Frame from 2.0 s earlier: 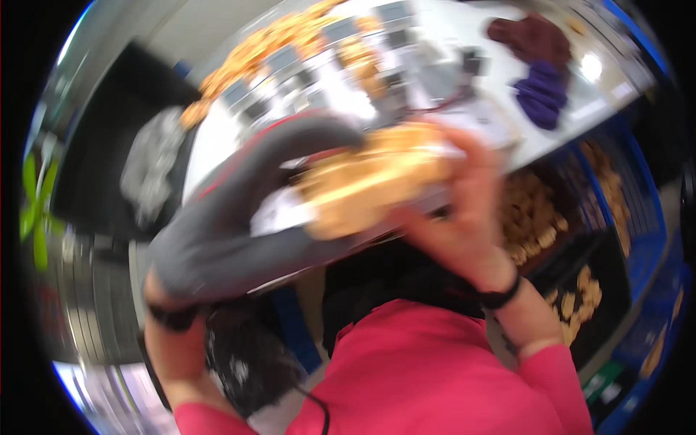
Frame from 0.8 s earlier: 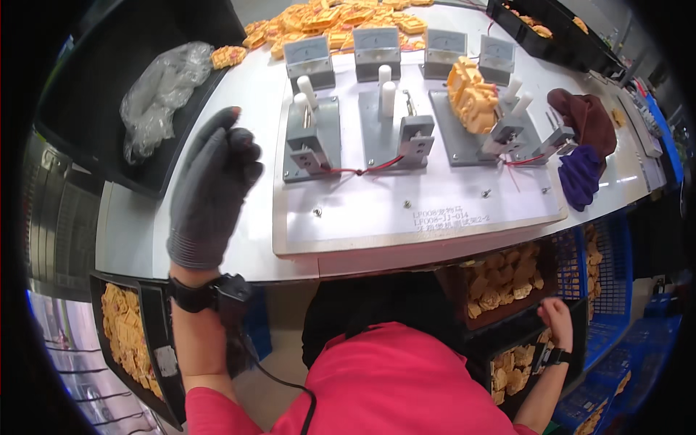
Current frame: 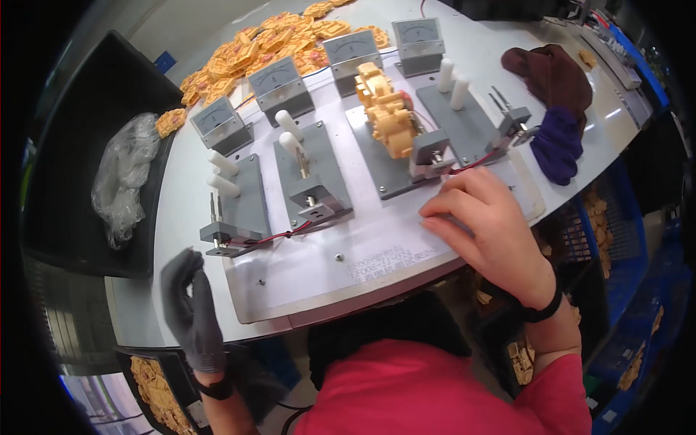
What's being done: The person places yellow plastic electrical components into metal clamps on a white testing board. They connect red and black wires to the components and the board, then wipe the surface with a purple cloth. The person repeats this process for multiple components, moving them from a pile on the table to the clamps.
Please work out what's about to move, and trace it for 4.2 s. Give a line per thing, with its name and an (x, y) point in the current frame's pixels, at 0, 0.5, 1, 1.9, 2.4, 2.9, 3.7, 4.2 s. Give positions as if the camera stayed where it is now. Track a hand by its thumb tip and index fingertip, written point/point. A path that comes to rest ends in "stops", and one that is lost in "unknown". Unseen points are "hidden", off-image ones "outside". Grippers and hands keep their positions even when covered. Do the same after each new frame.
left hand: (200, 280)/(187, 251) (241, 303)/(235, 272) (233, 307)/(235, 276) (237, 300)/(237, 266) (235, 319)/(216, 296) (217, 321)/(228, 301) (222, 315)/(223, 291) (219, 316)/(221, 288)
right hand: (436, 224)/(439, 211) (456, 227)/(455, 210) (450, 232)/(448, 214) (527, 186)/(528, 159) (551, 204)/(550, 191) (435, 246)/(422, 230) (421, 244)/(410, 230) (440, 241)/(429, 231)

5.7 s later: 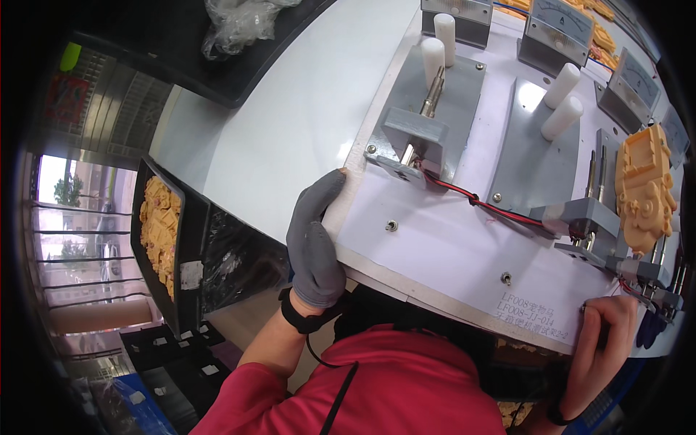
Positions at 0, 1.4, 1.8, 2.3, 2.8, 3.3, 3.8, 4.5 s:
yellow plastic component: (645, 188) (645, 188) (645, 188) (645, 188) (645, 188) (645, 188) (645, 188) (619, 172)
left hand: (314, 226)/(331, 177) (317, 226)/(330, 174) (317, 226)/(333, 177) (318, 225)/(336, 173) (318, 225)/(336, 173) (291, 213)/(301, 165) (293, 212)/(303, 163) (609, 192)/(643, 182)
right hand: (595, 313)/(596, 312) (585, 318)/(592, 313) (586, 318)/(594, 310) (582, 316)/(597, 304) (583, 318)/(596, 308) (566, 311)/(584, 307) (566, 307)/(584, 307) (604, 287)/(634, 269)

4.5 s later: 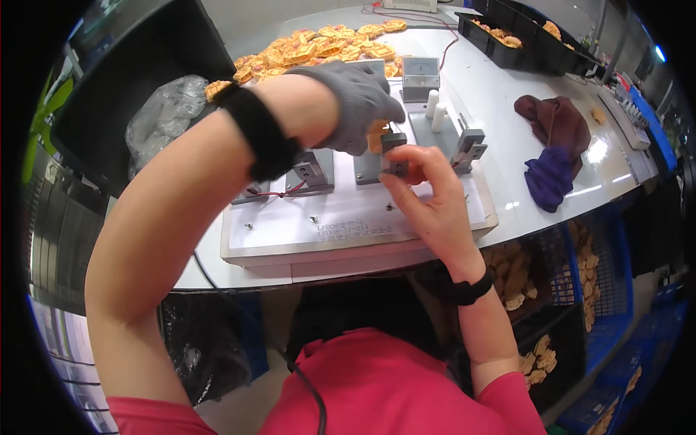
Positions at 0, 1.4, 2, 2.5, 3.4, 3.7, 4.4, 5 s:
yellow plastic component: (376, 128) (392, 129) (173, 133) (120, 307) (127, 324) hidden hidden hidden
purple cloth: (549, 177) (549, 177) (549, 177) (549, 177) (549, 177) (549, 177) (549, 177) (566, 192)
left hand: (355, 141)/(389, 119) (371, 130)/(390, 122) (164, 159)/(175, 124) (129, 314)/(109, 298) (138, 337)/(121, 322) (120, 312)/(111, 303) (239, 260)/(231, 245) (207, 262)/(197, 247)
right hand: (390, 181)/(395, 155) (400, 174)/(403, 151) (409, 175)/(411, 149) (427, 165)/(428, 135) (471, 152)/(473, 127) (467, 161)/(473, 134) (512, 198)/(514, 161) (562, 168)/(580, 151)

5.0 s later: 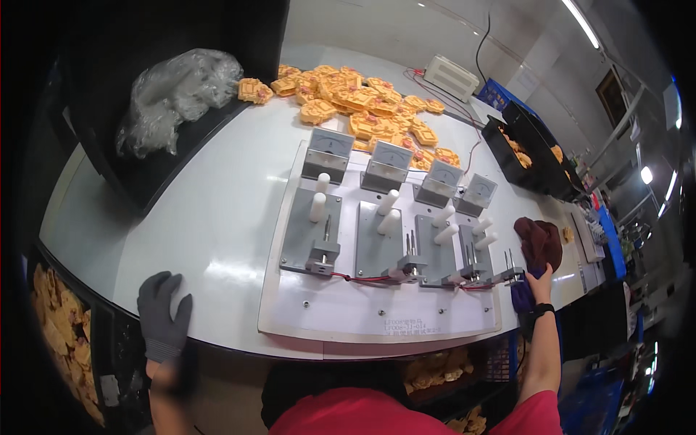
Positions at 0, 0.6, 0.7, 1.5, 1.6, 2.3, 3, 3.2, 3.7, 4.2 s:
purple cloth: (526, 291) (590, 209) (582, 213) (521, 267) stops
maroon cloth: (539, 243) (554, 210) (542, 212) (532, 233) (516, 224) (574, 155) (575, 189) (570, 200) (569, 220) (555, 90)
large black plastic bin: (163, 92) (163, 92) (163, 92) (163, 92) (163, 92) (145, 83) (149, 78) (132, 84) (121, 91) (121, 91)
left hand: (185, 301)/(175, 280) (155, 275)/(148, 251) (151, 272)/(146, 251) (146, 266)/(142, 247) (145, 270)/(140, 252) (93, 121)/(53, 107) (69, 100)/(59, 95) unknown
right hand: (528, 272)/(546, 261) (610, 188)/(612, 185) (602, 185)/(599, 183) (543, 228)/(557, 217) (521, 246)/(528, 232) (597, 164)/(613, 162) (611, 178)/(608, 168) (606, 185)/(601, 176) (609, 205)/(607, 201) (579, 68)/(584, 64)

